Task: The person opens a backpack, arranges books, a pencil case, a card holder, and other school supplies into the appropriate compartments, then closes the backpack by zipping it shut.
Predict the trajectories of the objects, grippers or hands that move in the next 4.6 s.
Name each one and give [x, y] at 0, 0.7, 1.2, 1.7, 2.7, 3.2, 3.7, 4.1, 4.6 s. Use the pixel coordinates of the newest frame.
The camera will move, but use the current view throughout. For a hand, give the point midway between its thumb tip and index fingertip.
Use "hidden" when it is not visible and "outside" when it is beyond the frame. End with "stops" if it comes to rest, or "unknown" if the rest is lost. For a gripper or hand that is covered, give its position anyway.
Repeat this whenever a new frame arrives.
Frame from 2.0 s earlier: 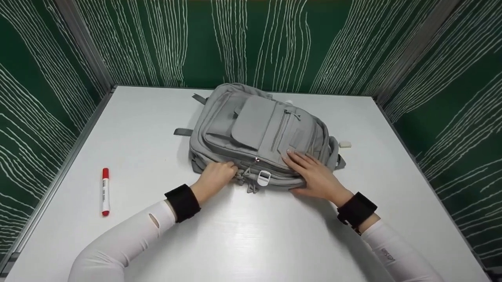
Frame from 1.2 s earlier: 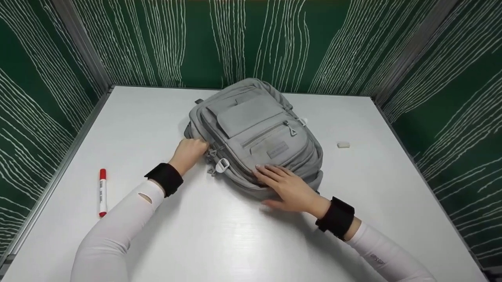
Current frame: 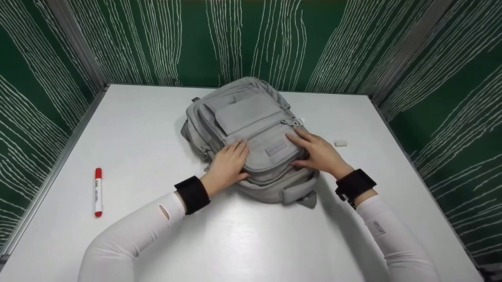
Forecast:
white marker with red cap: [98, 192] [98, 192] [98, 192] [98, 192] [98, 192] [97, 174] [104, 175] [133, 169] [193, 158]
left hand: [259, 159] [236, 148] [232, 146] [230, 147] [157, 160] [121, 188] [114, 186] [141, 176] [202, 159]
right hand: [299, 148] [283, 159] [280, 157] [279, 155] [287, 135] stops

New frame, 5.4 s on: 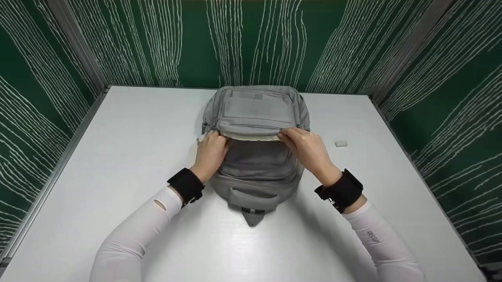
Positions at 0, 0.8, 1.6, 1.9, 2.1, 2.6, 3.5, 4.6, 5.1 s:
small off-white eraser: [341, 143] [341, 143] [341, 143] [341, 143] [341, 143] [341, 143] [341, 143] [341, 147] [314, 144]
left hand: [238, 142] [247, 141] [238, 145] [234, 144] [225, 137] [245, 139] stops
right hand: [290, 135] [291, 135] [290, 138] [290, 139] [289, 142] [288, 145] [316, 139] [349, 148] [326, 145]

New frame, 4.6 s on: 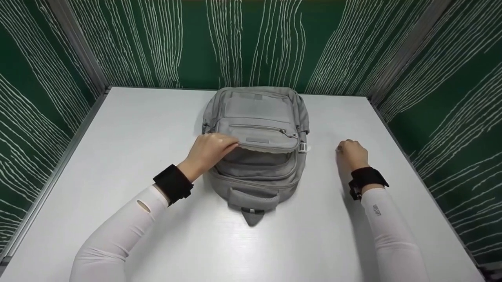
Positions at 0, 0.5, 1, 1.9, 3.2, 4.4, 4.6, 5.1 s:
small off-white eraser: [340, 147] [312, 145] [285, 148] hidden hidden hidden hidden hidden
left hand: [248, 142] [248, 140] [248, 134] [247, 132] [246, 150] [219, 129] stops
right hand: [348, 148] [324, 146] [296, 149] [278, 138] [283, 152] [281, 157] stops

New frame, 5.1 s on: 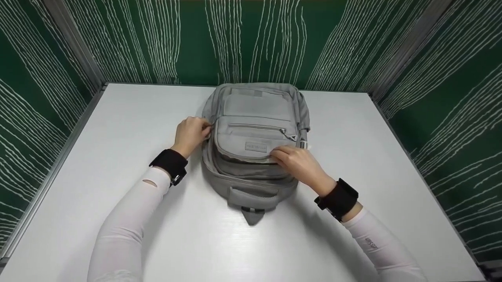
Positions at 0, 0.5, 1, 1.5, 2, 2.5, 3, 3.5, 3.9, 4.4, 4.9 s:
left hand: [222, 125] [220, 133] [220, 144] [223, 157] [229, 165] [243, 168] [244, 167] [242, 167] [240, 166] stops
right hand: [282, 155] [282, 155] [282, 155] [282, 156] [282, 156] [283, 157] [294, 158] [290, 159] [276, 163] [257, 162] [276, 150]

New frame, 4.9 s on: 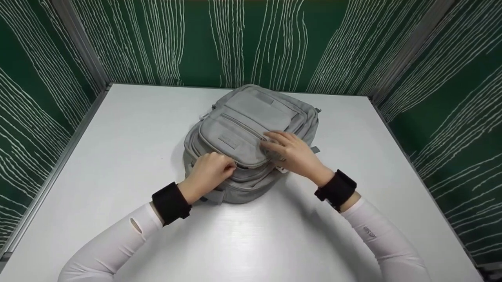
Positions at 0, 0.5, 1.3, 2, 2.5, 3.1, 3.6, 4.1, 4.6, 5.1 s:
gray backpack: [251, 143] [250, 142] [247, 143] [240, 141] [240, 141] [238, 141] stops
left hand: [240, 168] [241, 167] [231, 164] [230, 168] [230, 166] [225, 166] [231, 165] [244, 166] [249, 167] [233, 140]
right hand: [277, 150] [281, 140] [272, 137] [258, 140] [286, 150] [297, 155] [291, 161] [288, 164] stops

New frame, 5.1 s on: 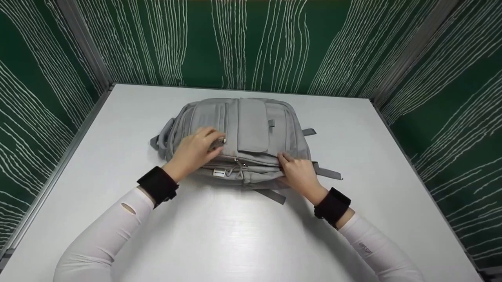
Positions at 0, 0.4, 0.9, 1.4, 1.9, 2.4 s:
gray backpack: [235, 143] [236, 143] [243, 141] [252, 151] [256, 154] [256, 154]
left hand: [234, 141] [218, 134] [227, 145] [246, 167] [238, 155] [236, 148]
right hand: [288, 165] [290, 164] [301, 159] [316, 141] [317, 147] [284, 165]

